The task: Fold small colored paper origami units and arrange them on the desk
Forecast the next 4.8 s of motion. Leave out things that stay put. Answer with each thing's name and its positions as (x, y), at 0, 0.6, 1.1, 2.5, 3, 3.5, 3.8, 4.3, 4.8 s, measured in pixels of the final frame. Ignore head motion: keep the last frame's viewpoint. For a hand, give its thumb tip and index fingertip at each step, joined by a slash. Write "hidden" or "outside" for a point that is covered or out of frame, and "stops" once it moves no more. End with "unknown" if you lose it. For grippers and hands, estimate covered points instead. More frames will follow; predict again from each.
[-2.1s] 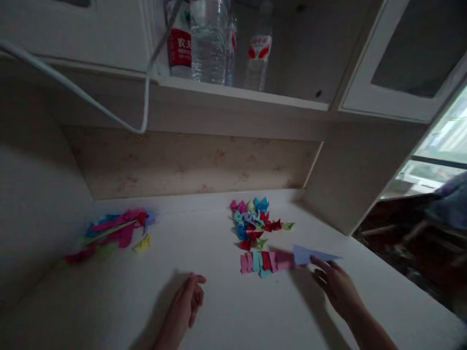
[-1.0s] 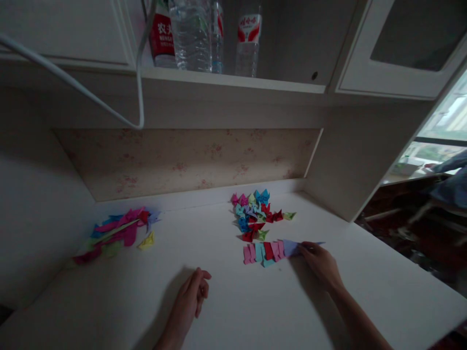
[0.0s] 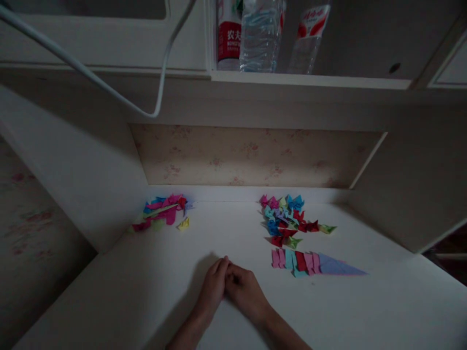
yellow origami piece: (183, 225) (183, 225) (183, 225) (188, 219) (188, 225) (238, 259) (248, 277) (244, 260) (307, 236)
right hand: (230, 284)/(223, 288) (230, 284)/(226, 290) (231, 287)/(225, 290) (176, 230)/(183, 224) (194, 230)/(191, 229) (250, 266)/(245, 259) (262, 283)/(255, 276) (265, 266)/(261, 264) (263, 275)/(255, 276)

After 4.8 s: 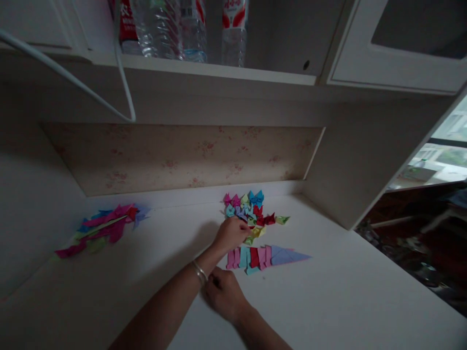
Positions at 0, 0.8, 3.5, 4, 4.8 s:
lavender origami crane: (142, 214) (142, 214) (174, 238) (185, 290) (188, 285)
right hand: (209, 282)/(200, 286) (208, 288)/(198, 288) (176, 234)/(172, 235) (188, 281)/(188, 275) (196, 268)/(200, 260)

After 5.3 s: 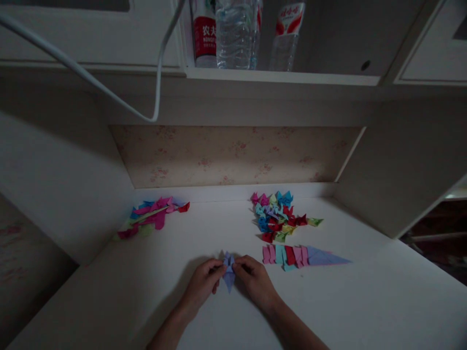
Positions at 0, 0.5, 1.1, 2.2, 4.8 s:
lavender origami crane: (228, 270) (228, 269) (224, 263) (224, 263) (298, 201)
left hand: (227, 265)/(227, 270) (228, 264)/(227, 269) (226, 262)/(224, 269) (226, 261)/(226, 267) (300, 196)/(296, 193)
right hand: (234, 264)/(231, 270) (237, 262)/(234, 268) (241, 265)/(239, 270) (240, 268)/(236, 273) (232, 280)/(231, 286)

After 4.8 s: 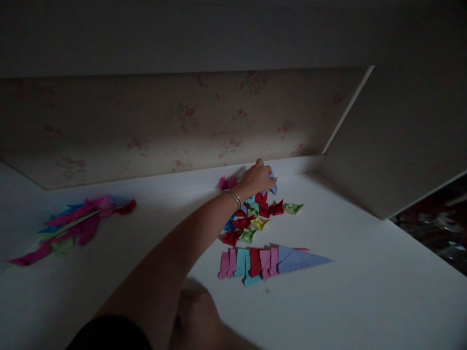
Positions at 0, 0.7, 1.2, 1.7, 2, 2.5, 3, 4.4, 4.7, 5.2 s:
red origami piece: (127, 207) (127, 207) (127, 207) (124, 207) (127, 207) (131, 230) (136, 329) (258, 229) (307, 220) (302, 211)
left hand: (272, 180)/(269, 176) (145, 315)/(118, 336) (143, 318)/(120, 336) (138, 315)/(135, 332) (141, 306)/(141, 301) (133, 301)/(124, 308) (134, 310)/(150, 304) (142, 307)/(156, 302) (148, 307)/(158, 308) (148, 309)/(158, 316)
right hand: (163, 319)/(160, 330) (160, 308)/(158, 322) (122, 262)/(122, 259) (109, 221)/(117, 215) (112, 219)/(121, 215) (139, 236)/(128, 235) (145, 325)/(138, 322) (270, 239)/(270, 231) (318, 218)/(314, 218) (313, 207)/(310, 208)

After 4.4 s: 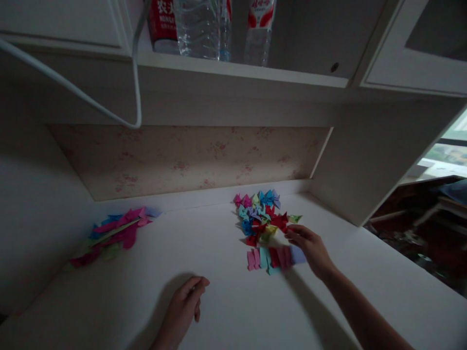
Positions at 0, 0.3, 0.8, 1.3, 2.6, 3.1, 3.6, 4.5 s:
red origami piece: (282, 223) (309, 223) (304, 218) stops
left hand: (207, 281)/(208, 285) (209, 282)/(210, 290) (211, 281)/(212, 294) (210, 282)/(211, 295) (208, 282)/(211, 293) (206, 285)/(211, 292) (201, 295)/(209, 294) (199, 299)/(208, 297)
right hand: (288, 232)/(286, 229) (316, 223)/(313, 224) (311, 217)/(309, 218) unknown

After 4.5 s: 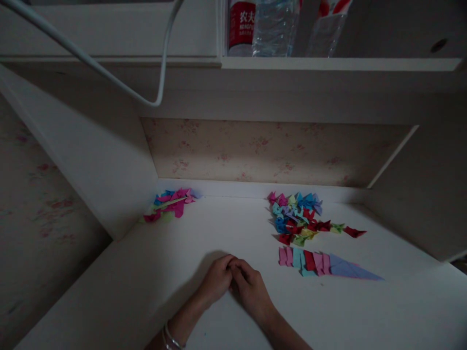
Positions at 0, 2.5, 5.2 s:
large magenta origami piece: (174, 208) (192, 210) (280, 314)
left hand: (233, 271)/(241, 271) (190, 202)/(192, 201) (235, 284)/(237, 282)
right hand: (234, 265)/(227, 272) (232, 271)/(225, 279) (234, 306)/(231, 330)

